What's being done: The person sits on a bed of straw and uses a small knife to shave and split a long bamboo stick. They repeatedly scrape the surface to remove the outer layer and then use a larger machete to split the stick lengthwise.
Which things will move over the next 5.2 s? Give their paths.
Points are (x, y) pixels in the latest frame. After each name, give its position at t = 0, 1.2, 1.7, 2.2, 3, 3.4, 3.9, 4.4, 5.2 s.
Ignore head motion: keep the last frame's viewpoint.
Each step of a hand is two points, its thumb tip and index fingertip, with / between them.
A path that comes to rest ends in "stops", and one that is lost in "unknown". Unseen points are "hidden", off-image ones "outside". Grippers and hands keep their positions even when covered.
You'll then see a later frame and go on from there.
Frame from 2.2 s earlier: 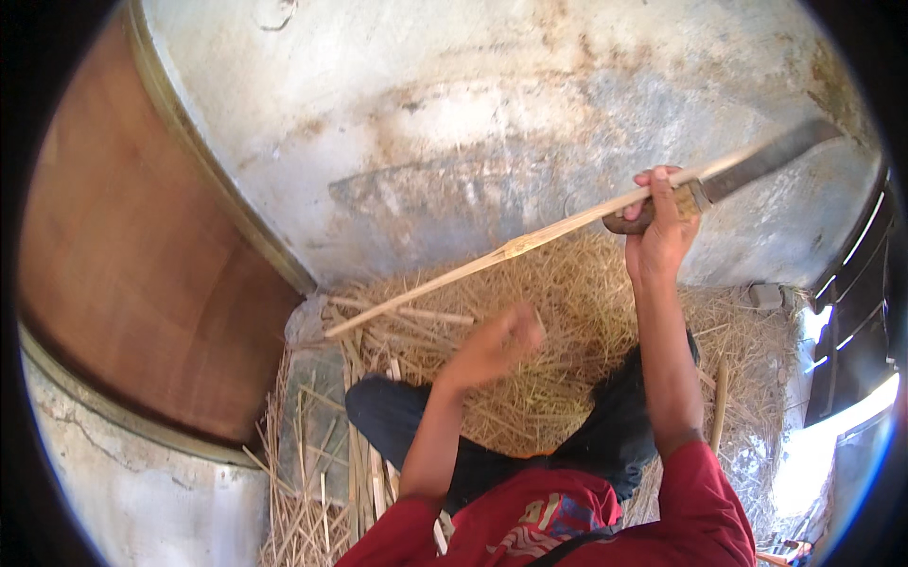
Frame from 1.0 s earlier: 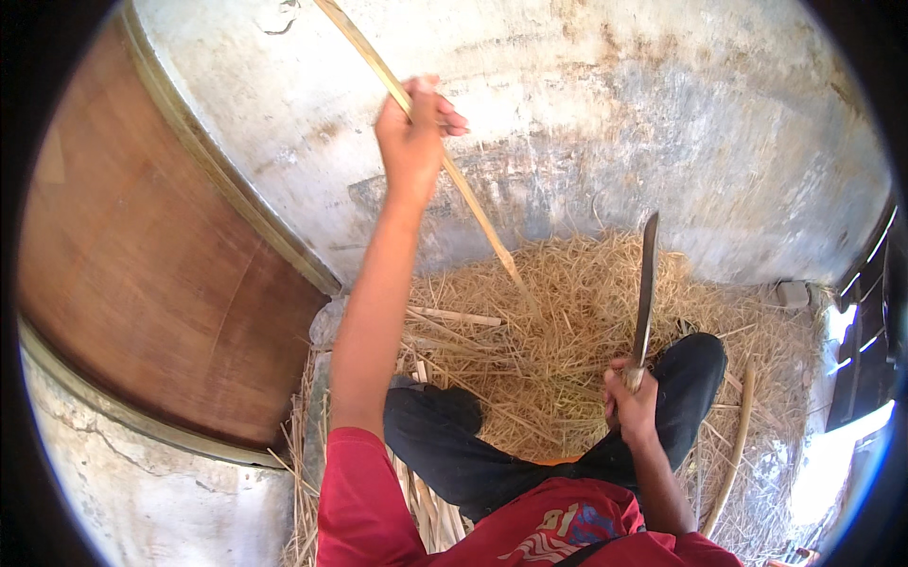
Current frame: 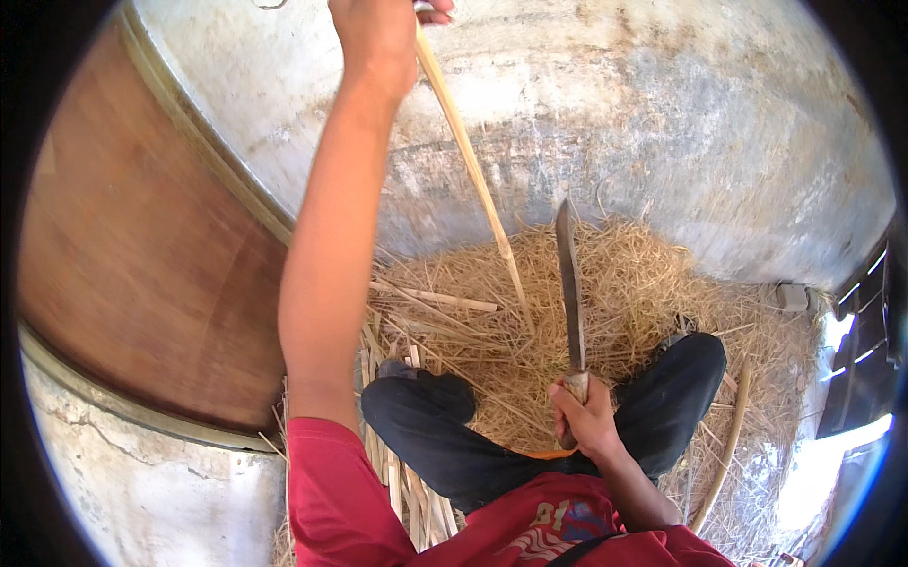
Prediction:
long bamboo strip: (447, 106) (399, 189) (405, 191) (399, 193) (435, 177) (452, 170) (461, 175) (428, 206) (440, 218)
machete with wooden handle: (573, 323) (485, 314) (446, 314) (473, 329) (396, 244) (499, 294) (492, 295) (486, 302) (386, 253)
left hand: outside (304, 80)/(320, 81) (316, 94)/(329, 93) (310, 86)/(328, 84) unknown
right hand: (553, 386)/(557, 390) (461, 370)/(467, 361) (436, 381)/(441, 370) (458, 382)/(461, 372) (454, 312)/(457, 287) (481, 344)/(484, 335) (477, 354)/(479, 344) (471, 364)/(475, 359) (453, 345)/(455, 328)

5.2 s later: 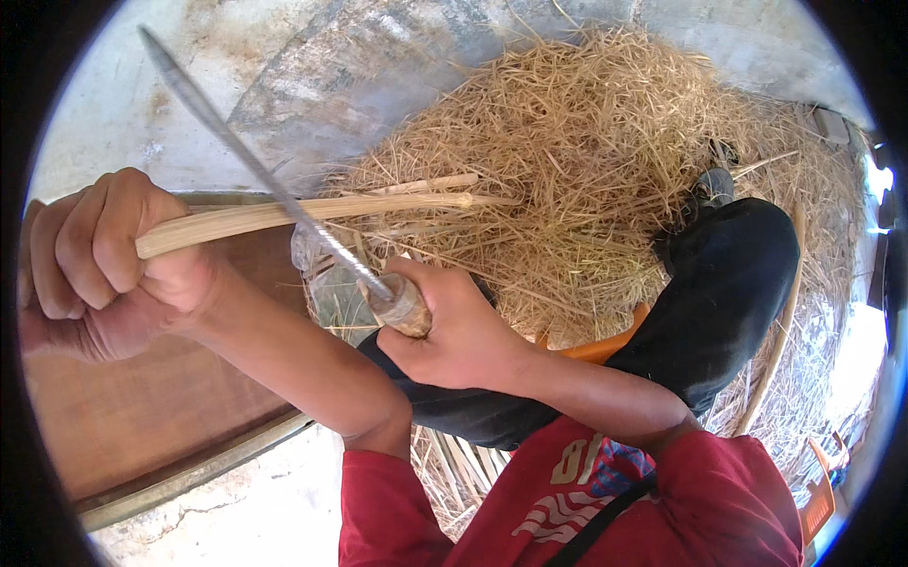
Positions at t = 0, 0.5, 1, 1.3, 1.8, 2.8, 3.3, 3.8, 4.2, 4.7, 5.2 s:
long bamboo strip: (227, 223) (244, 245) (260, 268) (228, 270) (278, 260) (249, 421) (444, 245) (584, 260) (620, 289) (567, 280) (548, 284)
machete with wooden handle: (291, 208) (236, 268) (253, 280) (534, 283) (842, 291) (755, 376) (746, 381) stops
small blue utility knife: hidden hidden hidden hidden hidden hidden hidden (733, 339) (688, 251) (639, 170) (612, 259)
left hand: (42, 327)/(67, 309) (51, 367)/(65, 341) (78, 411)/(84, 391) (79, 370)/(80, 356) (302, 215)/(329, 233) unknown
right hand: (397, 323)/(393, 292) (389, 354)/(386, 324) (412, 351)/(403, 319) (542, 311)/(542, 302) (761, 331)/(768, 314) (696, 381)/(712, 371) (665, 343)/(666, 334) (737, 324)/(737, 323) (657, 221)/(653, 212) (605, 169)/(607, 162) (572, 307)/(591, 259)

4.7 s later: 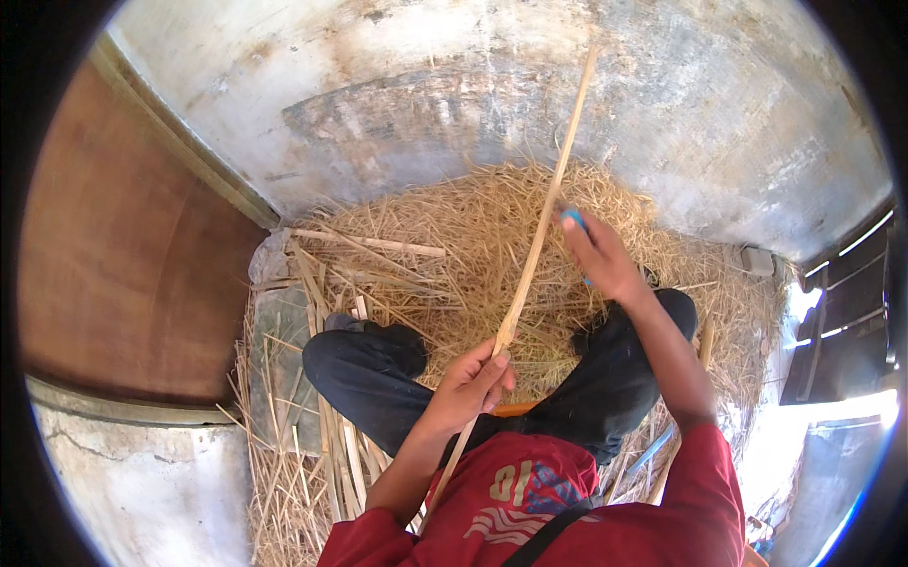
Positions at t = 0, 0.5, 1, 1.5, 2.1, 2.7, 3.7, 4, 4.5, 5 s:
long bamboo strip: (519, 301) (501, 310) (501, 302) (493, 313) (499, 311) (502, 301) (487, 304) stops
small blue utility knife: (579, 238) (550, 297) (541, 303) (543, 296) (537, 304) (534, 301) (532, 290) (534, 281) (531, 299) (524, 310)
left hand: (503, 356)/(517, 339) (491, 366)/(495, 341) (489, 363)/(489, 337) (486, 369)/(484, 340) (488, 377)/(485, 345) (490, 373)/(489, 339) (472, 361)/(486, 342) (472, 362)/(488, 343) (472, 370)/(485, 351) (470, 368)/(487, 351)
right hand: (560, 232)/(560, 233) (517, 324)/(535, 298) (503, 334)/(536, 313) (502, 324)/(537, 309) (504, 317)/(535, 302) (502, 320)/(533, 298) (491, 324)/(528, 301) (490, 314)/(528, 295) (494, 317)/(530, 297) (489, 331)/(528, 309)

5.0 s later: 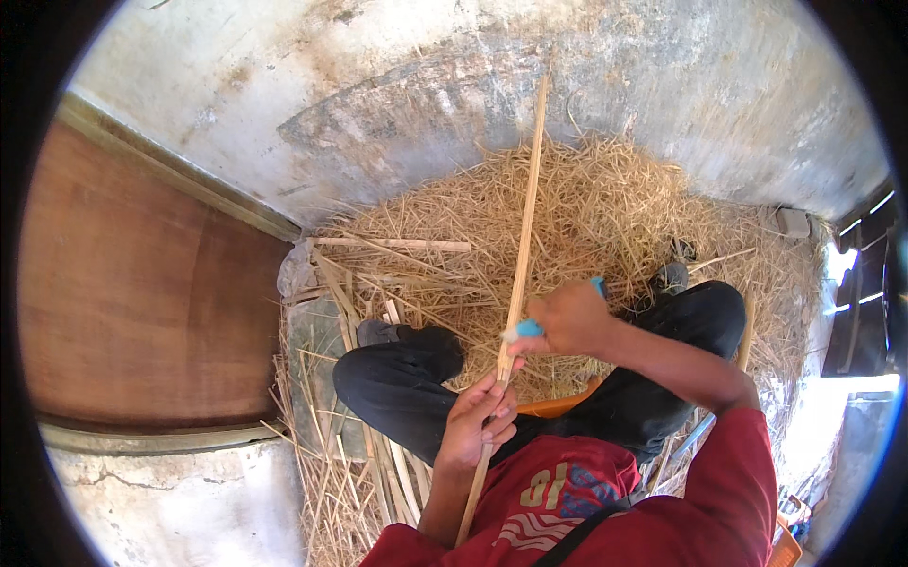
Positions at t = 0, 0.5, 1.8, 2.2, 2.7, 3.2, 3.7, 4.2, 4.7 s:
long bamboo strip: (515, 309) (528, 312) (496, 309) (511, 319) (528, 321) (501, 314) (508, 326) (536, 315) (513, 311)
small blue utility knife: (553, 313) (585, 218) (542, 308) (563, 253) (586, 203) (541, 319) (555, 282) (552, 284) (550, 318)
left hand: (499, 384)/(517, 361) (502, 388)/(524, 365) (481, 375)/(500, 382) (486, 397)/(506, 406) (496, 399)/(514, 411) (490, 391)/(509, 399) (497, 399)/(512, 406) (513, 412)/(527, 415) (499, 395)/(514, 398)
right hand: (518, 340)/(558, 311) (534, 259)/(572, 243) (506, 361)/(544, 316) (518, 300)/(557, 274) (522, 250)/(556, 242) (508, 337)/(539, 306) (511, 320)/(548, 299) (507, 320)/(542, 302) (513, 342)/(547, 311)

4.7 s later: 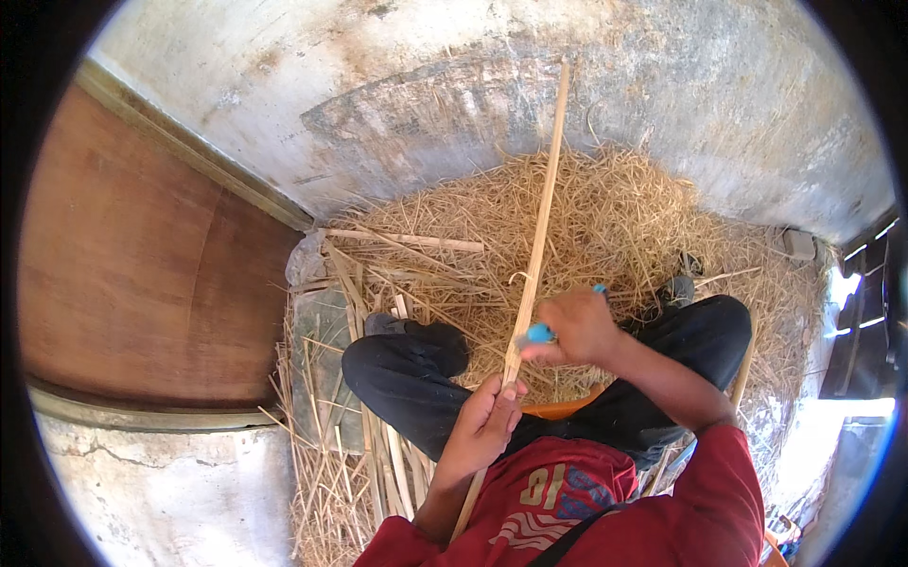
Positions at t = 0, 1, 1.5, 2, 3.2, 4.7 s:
long bamboo strip: (526, 308) (530, 313) (522, 310) (514, 310) (507, 305) (512, 318)
small blue utility knife: (560, 318) (580, 274) (572, 275) (557, 291) (560, 271) (557, 298)
left hand: (508, 389)/(522, 393) (506, 387)/(522, 395) (503, 388)/(519, 395) (504, 396)/(516, 397) (506, 400)/(514, 390) (519, 404)/(505, 375)
right hand: (524, 338)/(557, 310) (529, 325)/(565, 301) (519, 356)/(553, 326) (514, 352)/(549, 320) (530, 279)/(567, 261) (516, 336)/(553, 304)

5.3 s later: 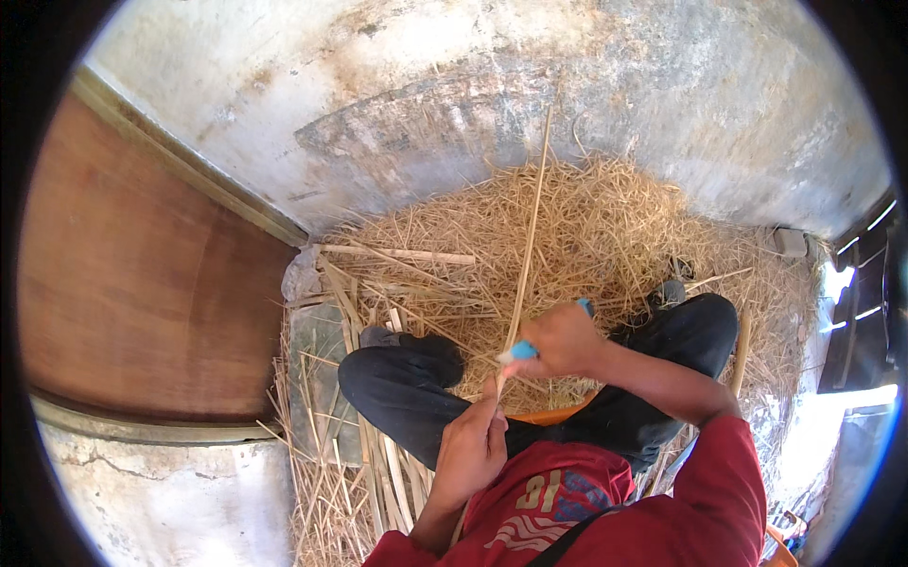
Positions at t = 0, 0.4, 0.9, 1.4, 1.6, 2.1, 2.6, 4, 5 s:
small blue utility knife: (545, 336) (555, 301) (548, 315) (536, 344) (550, 306) (558, 277) (544, 317) (548, 317) (562, 291)
right hand: (513, 347)/(543, 322) (513, 339)/(549, 313) (510, 335)/(541, 317) (508, 349)/(539, 328) (512, 339)/(545, 320) (512, 319)/(544, 304) (504, 349)/(536, 326) (506, 359)/(544, 335) (515, 336)/(549, 313)

